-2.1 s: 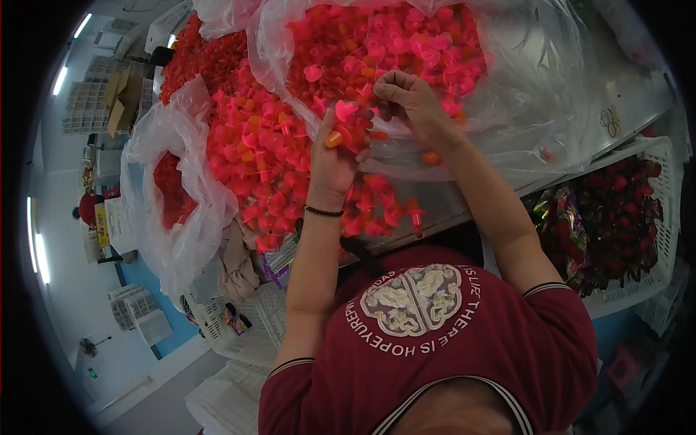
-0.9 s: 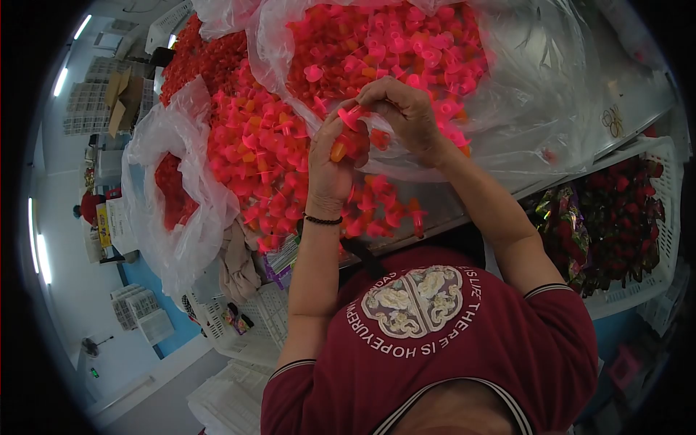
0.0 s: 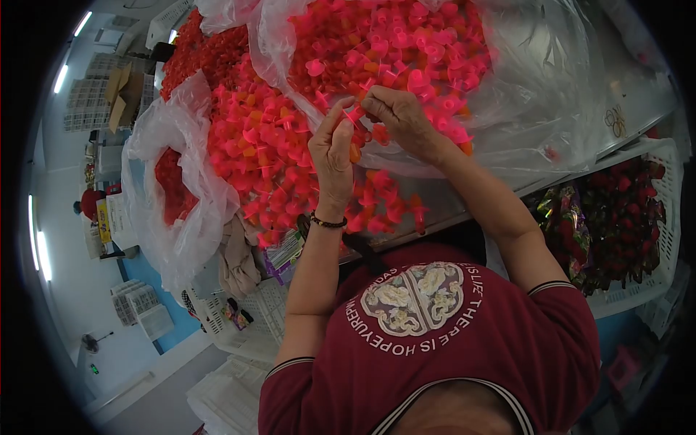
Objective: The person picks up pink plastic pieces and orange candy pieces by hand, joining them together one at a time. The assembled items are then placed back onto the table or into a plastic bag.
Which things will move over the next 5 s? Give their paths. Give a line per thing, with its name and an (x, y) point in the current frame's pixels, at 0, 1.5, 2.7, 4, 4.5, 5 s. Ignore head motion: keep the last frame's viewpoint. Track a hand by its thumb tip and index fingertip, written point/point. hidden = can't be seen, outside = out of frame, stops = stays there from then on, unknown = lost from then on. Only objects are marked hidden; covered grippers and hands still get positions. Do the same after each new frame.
small bunch of pink and orange candy pieces: (355, 130) (244, 117) (65, 213) (345, 123) (349, 133) (353, 146)
small red plastic cap: hidden (364, 97) (361, 107) (359, 99) (361, 105) (358, 132)
left hand: (345, 122)/(351, 101) (238, 133)/(230, 91) (55, 221)/(49, 206) (322, 110)/(341, 110) (329, 116)/(346, 119) (338, 124)/(351, 132)
right hand: (363, 101)/(366, 111) (370, 104)/(366, 95) (370, 115)/(364, 103) (370, 98)/(361, 93) (372, 100)/(371, 97) (364, 127)/(364, 128)

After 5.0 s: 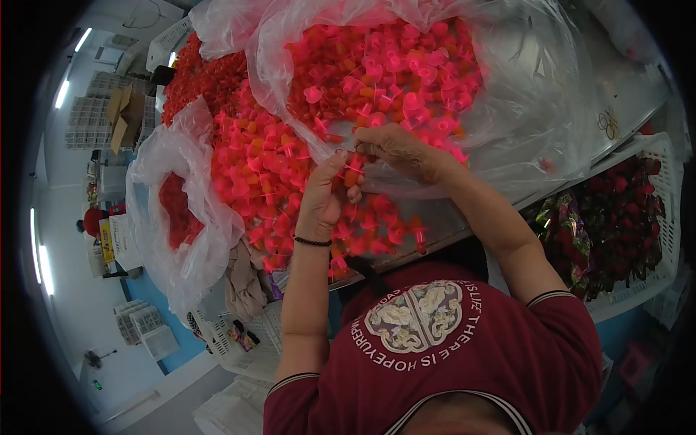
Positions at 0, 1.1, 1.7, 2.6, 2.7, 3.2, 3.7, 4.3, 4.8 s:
left hand: (337, 151)/(350, 159) (239, 171)/(222, 155) (351, 163)/(342, 131) (351, 174)/(343, 141) (349, 178)/(340, 146) (271, 161)/(249, 145) (252, 189)/(235, 176) (340, 121)/(312, 85) (442, 89)/(435, 54)
right hand: (362, 153)/(363, 155) (372, 148)/(369, 137) (361, 138)/(351, 131) (355, 149)/(342, 138) (350, 154)/(335, 142) (354, 160)/(349, 152) (356, 162)/(351, 154) (357, 161)/(355, 154) (360, 170)/(346, 155)

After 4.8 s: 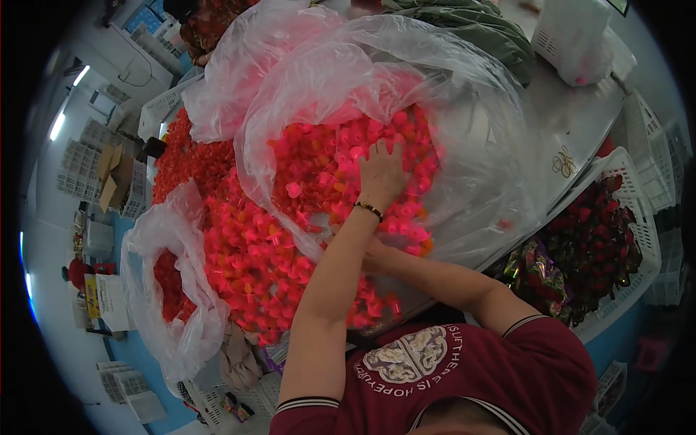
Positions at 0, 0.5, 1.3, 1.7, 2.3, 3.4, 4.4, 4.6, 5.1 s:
small bunch of pink and orange candy pieces: hidden (322, 188) (315, 249) (326, 248) (326, 254) (276, 278) hidden hidden hidden
left hand: (404, 176)/(395, 145) (328, 187)/(324, 173) (317, 240)/(320, 223) (320, 242)/(324, 235) (311, 238)/(327, 230) (257, 262)/(269, 249) (343, 228)/(339, 211) (317, 220)/(324, 213) (333, 239)/(330, 220)
right hand: (339, 254)/(326, 242) (334, 254)/(333, 246) (339, 211)/(337, 213) (340, 210)/(336, 213) (337, 216)/(335, 218) (356, 223)/(355, 217) (362, 216)/(359, 212) (344, 213)/(342, 210) (345, 208)/(339, 207)

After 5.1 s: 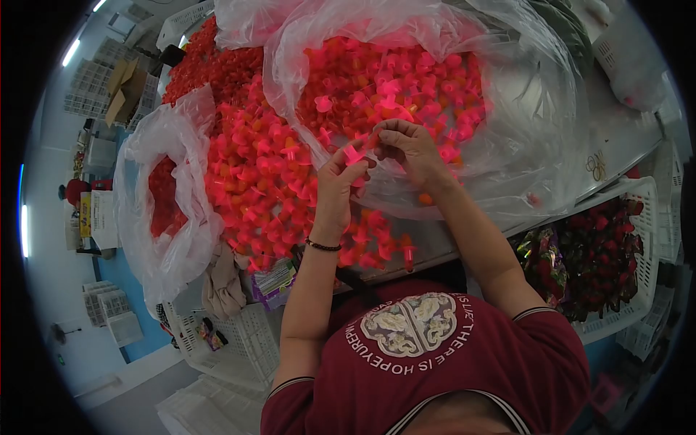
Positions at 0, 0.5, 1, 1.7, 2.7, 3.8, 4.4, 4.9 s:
pink plastic candy piece: (353, 158) (366, 165) (366, 174) (360, 178) hidden hidden hidden hidden
pink plastic candy piece: hidden hidden hidden hidden (326, 174) (349, 184) (301, 134) hidden
small red plastic cap: (370, 141) (371, 149) (371, 159) hidden hidden hidden hidden hidden
left hand: (363, 161)/(362, 142) (374, 173)/(375, 156) (360, 178)/(373, 163) (367, 187)/(366, 174) (342, 185)/(335, 159) (355, 198)/(356, 172) (317, 133)/(300, 96) (396, 115)/(395, 86)
right hand: (383, 131)/(376, 128) (379, 138)/(373, 139) (380, 146)/(372, 146) (359, 164)/(364, 163) (363, 159)/(360, 152) (358, 172)/(362, 170) (360, 178)/(358, 166) (362, 172)/(360, 164)

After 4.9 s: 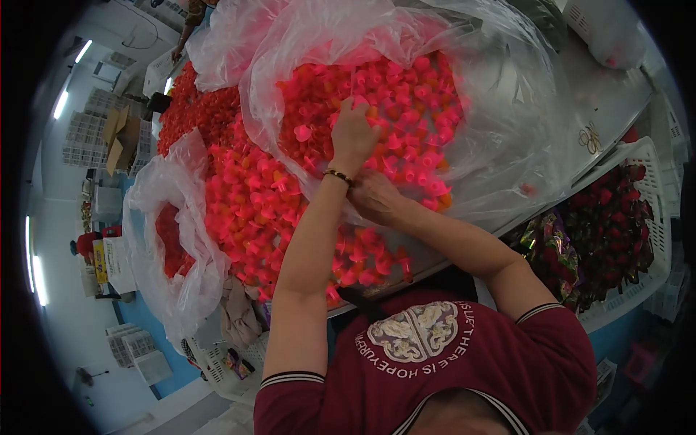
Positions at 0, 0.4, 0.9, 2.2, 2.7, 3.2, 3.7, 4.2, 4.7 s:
handful of pink and orange candy pieces: hidden (301, 172) (314, 189) (344, 189) (337, 195) (333, 194) (316, 204) (329, 194) (332, 192)
left hand: (373, 131)/(367, 102) (291, 162)/(295, 153) (307, 179)/(312, 166) (332, 170)/(346, 160) (333, 179)/(339, 168) (321, 181)/(333, 171) (311, 194)/(316, 181) (315, 180)/(326, 168) (324, 176)/(325, 172)
right hand: (348, 193)/(345, 186) (362, 166)/(354, 154) (363, 167)/(356, 157) (602, 226)/(608, 224) (566, 344)/(560, 343) (551, 175)/(552, 164) (356, 167)/(349, 159) (346, 162)/(344, 158) (342, 166)/(343, 165)

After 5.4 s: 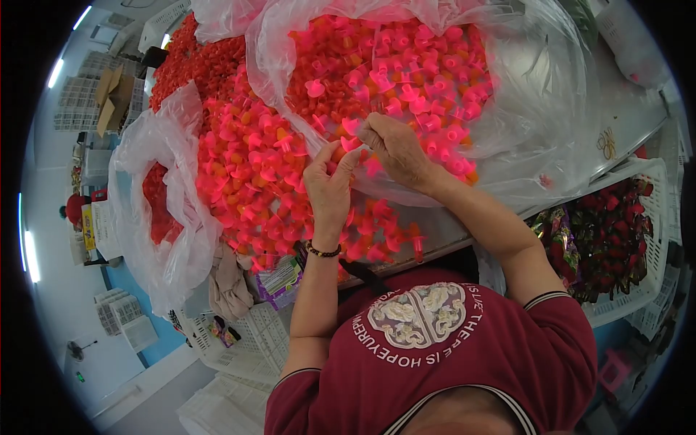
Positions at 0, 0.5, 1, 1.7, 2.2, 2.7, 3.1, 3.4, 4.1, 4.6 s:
handful of pink and orange candy pieces: (346, 156) (244, 180) (334, 170) (345, 166) (345, 171) (245, 199) (337, 161) (339, 162) (344, 179) (282, 176)
small red plastic cap: hidden hidden hidden hidden hidden (368, 143) (360, 132) (351, 136) (351, 166) hidden
left hand: (356, 149)/(354, 142) (257, 175)/(232, 165) (331, 159)/(332, 142) (356, 167)/(345, 145) (360, 169)/(346, 149) (232, 165)/(231, 150) (324, 162)/(330, 144) (321, 156)/(328, 144) (332, 163)/(345, 172) (277, 150)/(280, 146)
right hand: (361, 131)/(371, 133) (366, 149)/(372, 143) (359, 160)/(361, 156) (364, 128)/(364, 134) (353, 150)/(360, 148) (377, 133)/(380, 129) (369, 138)/(362, 128) (364, 137)/(350, 132) (363, 149)/(352, 152) (364, 142)/(359, 127)

